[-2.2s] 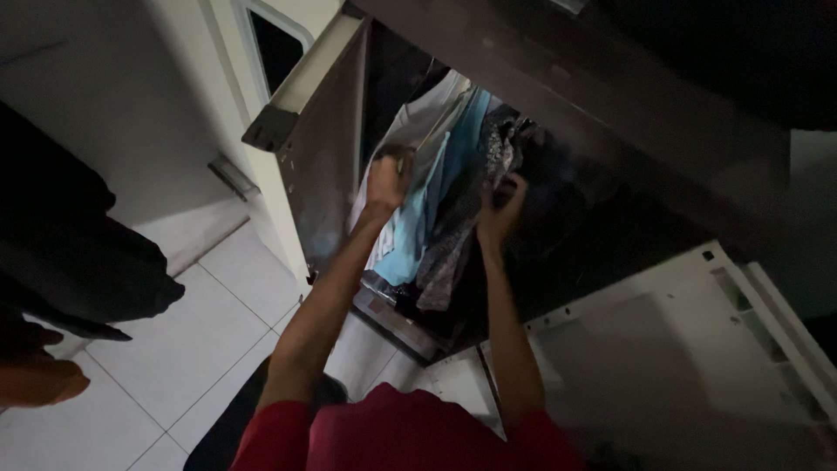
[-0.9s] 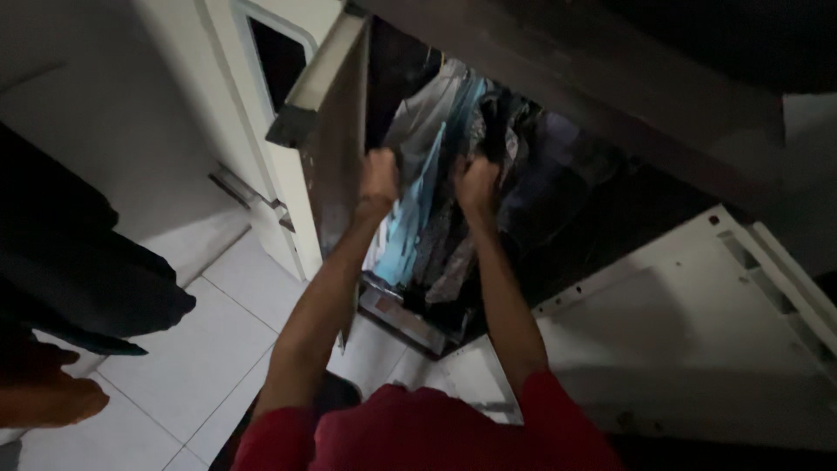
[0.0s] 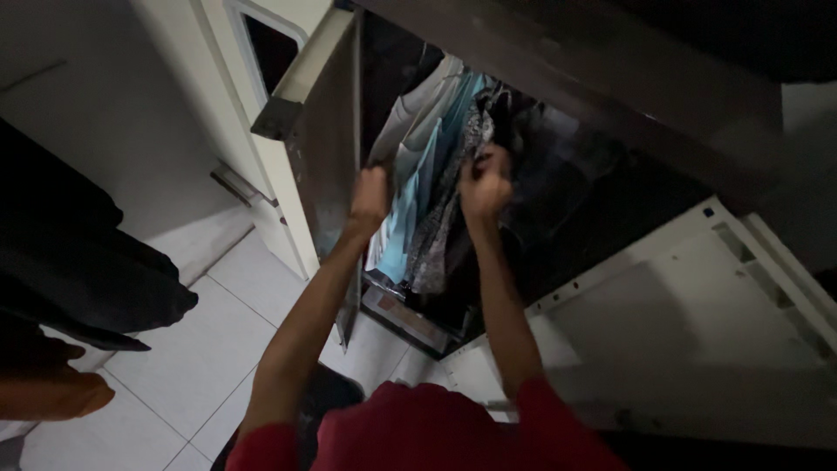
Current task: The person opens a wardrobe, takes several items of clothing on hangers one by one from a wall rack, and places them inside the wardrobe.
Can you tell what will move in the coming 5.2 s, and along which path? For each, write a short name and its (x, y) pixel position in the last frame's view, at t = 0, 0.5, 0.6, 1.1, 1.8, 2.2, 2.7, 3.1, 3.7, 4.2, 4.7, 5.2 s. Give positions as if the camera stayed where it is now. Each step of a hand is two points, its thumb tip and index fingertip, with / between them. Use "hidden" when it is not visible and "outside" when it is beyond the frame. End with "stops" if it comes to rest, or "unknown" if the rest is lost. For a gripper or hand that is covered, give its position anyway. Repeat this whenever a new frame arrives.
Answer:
cream wardrobe door with dark inner face: (318, 164) (320, 162) (320, 162) (320, 162) (330, 199) (369, 221) stops
light grey shirt on hanger: (416, 131) (417, 131) (411, 176) stops
light blue shirt on hanger: (418, 196) (415, 195) (415, 195) (418, 176) (438, 214) stops
dark patterned shirt on hanger: (455, 196) (453, 198) (448, 194) (454, 206) (355, 333) stops
left hand: (384, 179)/(383, 181) (387, 201)/(382, 161) (392, 186)/(385, 163) (448, 196)/(459, 176) (307, 374)/(312, 364) outside outside outside outside outside outside outside
right hand: (470, 160)/(487, 150) (475, 167)/(491, 142) (473, 162)/(489, 136) (488, 167)/(500, 147) (369, 305)/(369, 304) (205, 428)/(201, 433) outside outside outside outside outside outside

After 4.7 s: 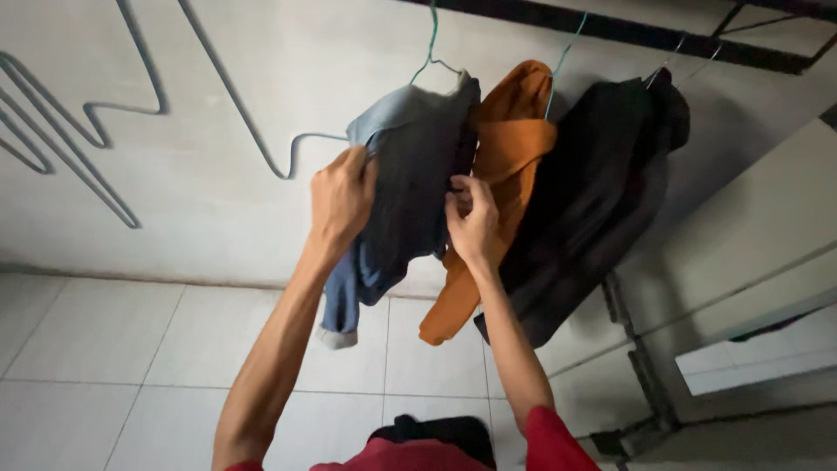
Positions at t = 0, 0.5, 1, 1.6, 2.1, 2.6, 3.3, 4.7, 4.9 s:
blue denim jacket on hanger: (399, 196) (371, 324) (440, 413) outside outside outside outside outside outside
left hand: (371, 161)/(364, 166) (354, 325)/(348, 324) (412, 379)/(405, 375) outside outside outside outside outside outside
right hand: (450, 196)/(455, 180) (410, 276)/(417, 271) (526, 390)/(529, 386) outside outside outside outside outside outside

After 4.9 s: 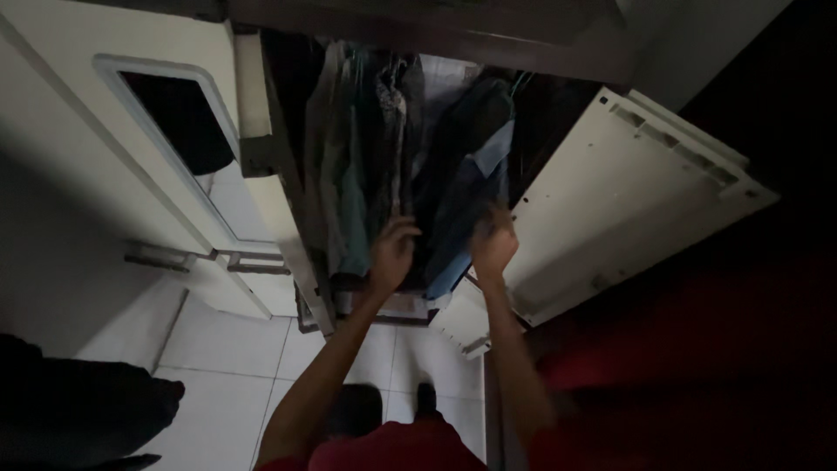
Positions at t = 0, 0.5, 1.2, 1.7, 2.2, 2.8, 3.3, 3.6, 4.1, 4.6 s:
cream wardrobe door with dark inner face: (281, 196) (281, 196) (281, 196) (281, 196) (294, 183) (289, 280) stops
dark patterned shirt on hanger: (394, 157) (399, 153) (392, 155) (382, 159) (392, 174) stops
left hand: (411, 235)/(416, 229) (398, 153)/(394, 156) (390, 154)/(381, 146) (378, 182)/(363, 172) (327, 340)/(323, 331) outside outside outside outside outside
right hand: (487, 219)/(487, 205) (412, 191)/(411, 172) (403, 169)/(400, 147) (401, 181)/(399, 154) (346, 311)/(344, 306) outside outside outside outside outside

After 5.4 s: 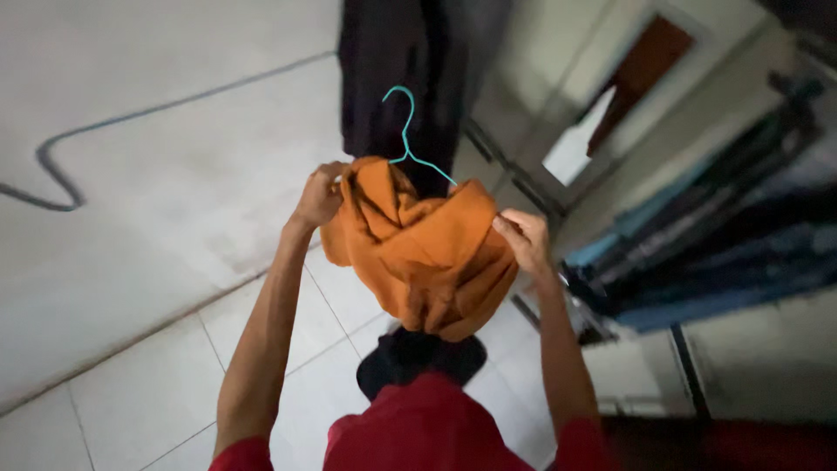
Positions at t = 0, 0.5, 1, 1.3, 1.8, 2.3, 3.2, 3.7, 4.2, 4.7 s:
blue denim jacket on hanger: (719, 294) (719, 294) (719, 294) (719, 294) (719, 294) (719, 294) (719, 294) outside outside outside
orange hoodie on hanger: (425, 249) (525, 327) (632, 383) (680, 384) (748, 306) (791, 251) (788, 244) (793, 254) (788, 248) (771, 254)
cream wardrobe door with dark inner face: (667, 164) (667, 164) (667, 164) (667, 164) (667, 164) (667, 164) (715, 112) (729, 97) (726, 92) (714, 126)
left hand: (351, 188)/(359, 168) (477, 268)/(507, 257) (671, 311)/(694, 305) (734, 287)/(743, 275) outside outside outside outside outside outside
right hand: (496, 220)/(504, 228) (639, 341)/(642, 334) (792, 457)/(786, 453) outside outside outside outside outside outside outside

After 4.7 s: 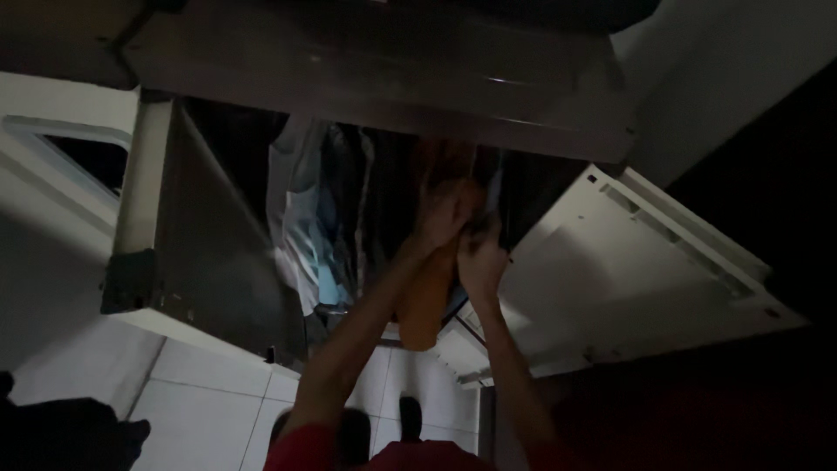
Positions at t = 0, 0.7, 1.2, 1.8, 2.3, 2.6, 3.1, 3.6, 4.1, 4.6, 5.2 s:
blue denim jacket on hanger: (492, 196) (501, 175) stops
orange hoodie on hanger: (434, 249) (414, 273) stops
black shirt on hanger: outside outside outside outside outside outside outside outside outside outside (356, 427)
left hand: (468, 203)/(467, 178) (353, 325)/(351, 315) outside outside outside outside outside outside outside outside outside
right hand: (466, 230)/(493, 208) (351, 295)/(350, 290) outside outside outside outside outside outside outside outside (443, 382)/(434, 373)

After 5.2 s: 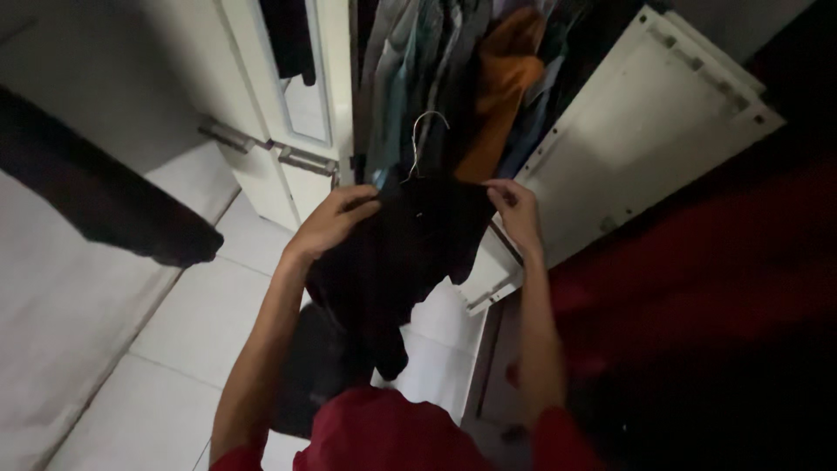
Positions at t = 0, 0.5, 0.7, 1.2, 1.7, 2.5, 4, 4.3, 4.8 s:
orange hoodie on hanger: (501, 98) (501, 98) (513, 58) (516, 95) (508, 129) stops
black shirt on hanger: (399, 262) (430, 170) (442, 138) (471, 92) (489, 84) (483, 68) (458, 74) (460, 91) (459, 99)
cream wardrobe door with dark inner face: (343, 92) (343, 92) (343, 92) (342, 45) (334, 36) (351, 49) stops
left hand: (378, 205)/(381, 201) (425, 138)/(424, 128) (445, 108)/(441, 100) (495, 37)/(496, 30) (515, 3)/outside (485, 27)/(482, 21) (438, 115)/(439, 115) (430, 156)/(426, 152) (435, 196)/(435, 181)
right hand: (491, 190)/(485, 185) (501, 110)/(504, 86) (513, 104)/(534, 82) (510, 104)/(537, 79) (518, 95)/(535, 80) (514, 39)/(533, 21) (430, 149)/(426, 145) (461, 154)/(461, 148) (475, 188)/(474, 174)

